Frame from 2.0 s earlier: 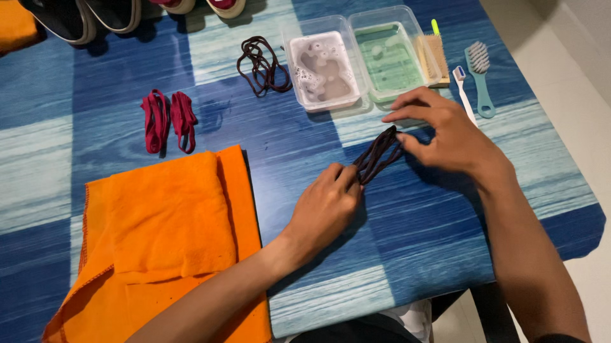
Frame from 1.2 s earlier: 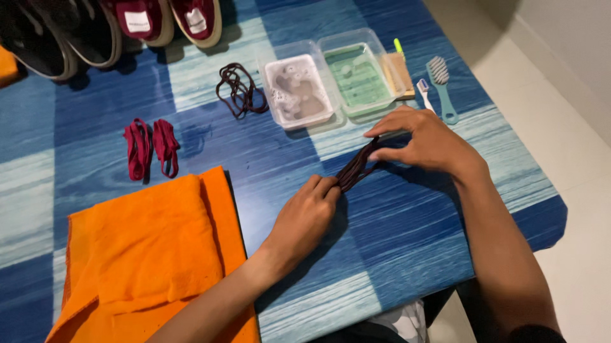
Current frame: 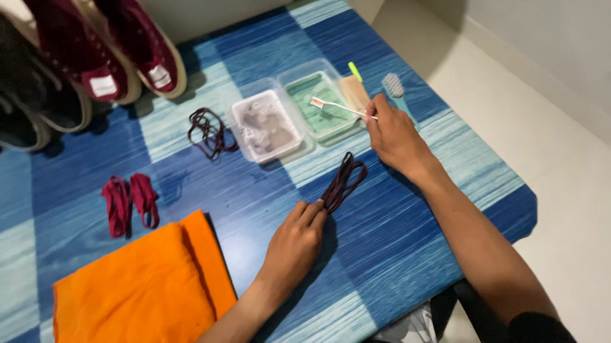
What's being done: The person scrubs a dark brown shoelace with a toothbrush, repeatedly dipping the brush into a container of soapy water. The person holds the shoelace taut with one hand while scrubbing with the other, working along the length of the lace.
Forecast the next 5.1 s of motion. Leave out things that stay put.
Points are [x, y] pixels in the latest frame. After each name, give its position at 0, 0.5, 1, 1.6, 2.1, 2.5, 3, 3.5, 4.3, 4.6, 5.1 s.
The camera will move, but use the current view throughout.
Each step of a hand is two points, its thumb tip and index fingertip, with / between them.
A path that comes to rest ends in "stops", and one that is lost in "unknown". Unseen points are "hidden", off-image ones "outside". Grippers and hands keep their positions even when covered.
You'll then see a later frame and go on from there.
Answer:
dark brown shoelace: [342, 184] [329, 182] [311, 174] [306, 173] [305, 173] [305, 170] [306, 173] stops
white toothbrush: [351, 111] [338, 110] [344, 120] [358, 122] [318, 187] [324, 174] [328, 179] [318, 187] [320, 187] [323, 176] [323, 182]
left hand: [319, 224]/[325, 210] [311, 218]/[313, 218] [299, 212]/[302, 208] [295, 216]/[298, 202] [300, 207]/[300, 210] [298, 207]/[297, 211] [301, 205]/[298, 195] [301, 208]/[301, 207] [300, 214]/[302, 211] stops
right hand: [368, 116]/[371, 119] [362, 116]/[352, 108] [363, 122]/[356, 118] [381, 124]/[375, 129] [334, 186]/[338, 182] [337, 175]/[340, 171] [342, 181]/[347, 179] [329, 191]/[333, 187] [331, 190]/[334, 185] [336, 178]/[341, 174] [336, 184]/[342, 180]

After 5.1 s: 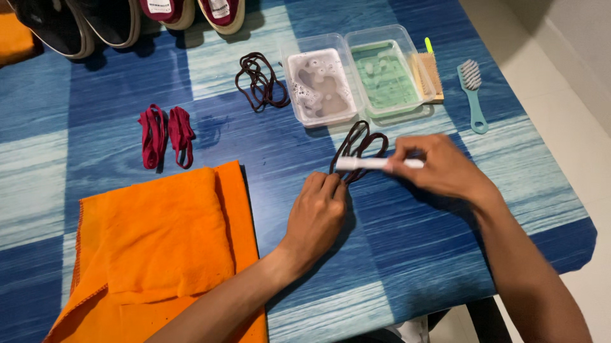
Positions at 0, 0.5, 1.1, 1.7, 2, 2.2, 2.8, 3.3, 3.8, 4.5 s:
dark brown shoelace: [357, 152] [363, 153] [374, 157] [361, 157] [361, 151] [361, 152] [362, 159] [359, 153] [361, 153] [363, 158]
white toothbrush: [380, 164] [416, 107] [412, 103] [390, 150] [378, 159] [380, 159] [384, 155] [381, 169] [384, 162] [393, 152]
right hand: [387, 168]/[394, 166] [425, 116]/[426, 110] [416, 102]/[412, 99] [396, 153]/[404, 151] [384, 162]/[391, 158] [384, 163]/[392, 160] [387, 159]/[399, 153] [386, 174]/[394, 168] [386, 168]/[394, 161] [396, 158]/[406, 155]

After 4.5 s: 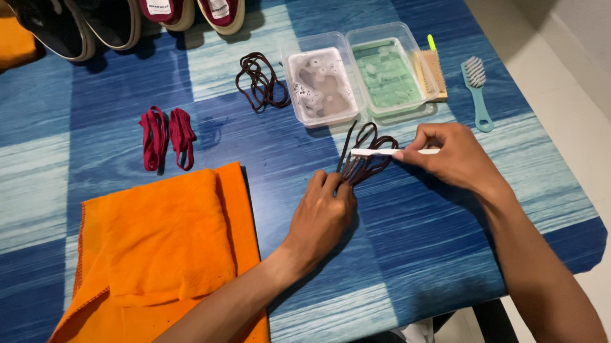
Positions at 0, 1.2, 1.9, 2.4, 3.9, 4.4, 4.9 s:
white toothbrush: [395, 152] [387, 163] [385, 150] [389, 146] [384, 161] [416, 115] [428, 98]
right hand: [398, 158]/[408, 155] [391, 167]/[400, 165] [386, 156]/[398, 149] [392, 152]/[402, 148] [389, 165]/[395, 161] [420, 120]/[427, 124] [428, 98]/[431, 97]

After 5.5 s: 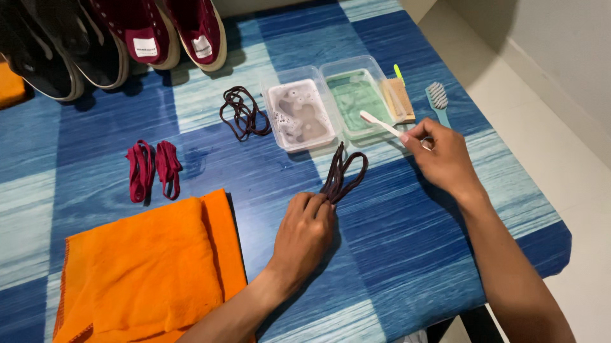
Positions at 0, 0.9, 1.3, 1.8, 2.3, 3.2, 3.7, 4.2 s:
white toothbrush: [396, 132] [354, 178] [359, 172] [359, 175] [358, 182] [356, 175] [355, 176] [361, 164]
right hand: [406, 139]/[406, 137] [352, 177]/[372, 175] [360, 171]/[379, 171] [356, 176]/[376, 177] [357, 182]/[374, 182] [354, 173]/[371, 174] [353, 174]/[372, 175] [360, 165]/[379, 168]

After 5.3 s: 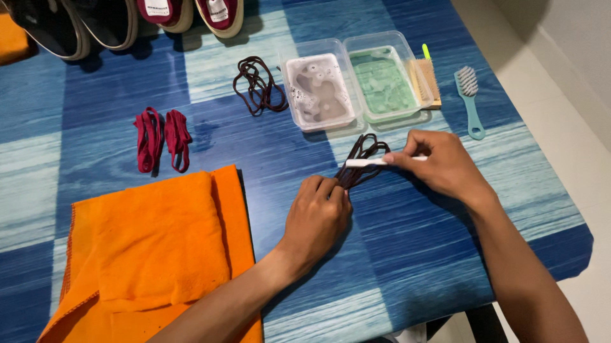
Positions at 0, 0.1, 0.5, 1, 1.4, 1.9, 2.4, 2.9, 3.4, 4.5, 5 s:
white toothbrush: [387, 161] [383, 173] [383, 165] [418, 126] [432, 102] [424, 100] [411, 121] [386, 157] [392, 147] [400, 136] [390, 144]
right hand: [387, 161]/[403, 161] [382, 173]/[397, 170] [382, 165]/[400, 164] [416, 127]/[434, 133] [434, 116]/[439, 105] [437, 112]/[424, 101] [416, 127]/[415, 122] [387, 161]/[392, 152] [398, 156]/[402, 149] [399, 140]/[407, 134] [393, 150]/[399, 144]

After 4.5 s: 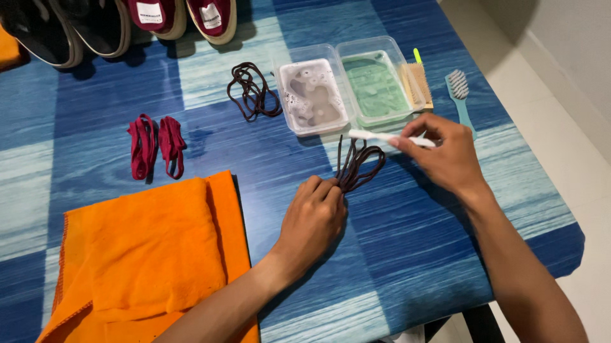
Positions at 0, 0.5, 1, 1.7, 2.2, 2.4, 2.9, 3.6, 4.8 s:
white toothbrush: [392, 138] [382, 147] [387, 147] [378, 163] [378, 161] [376, 170] [375, 171] [377, 164] [378, 153]
right hand: [391, 143]/[399, 136] [386, 152]/[391, 147] [392, 155]/[396, 146] [379, 170]/[383, 161] [382, 170]/[384, 161] [376, 176]/[380, 167] [375, 177]/[379, 167] [378, 171]/[381, 163] [384, 161]/[388, 152]

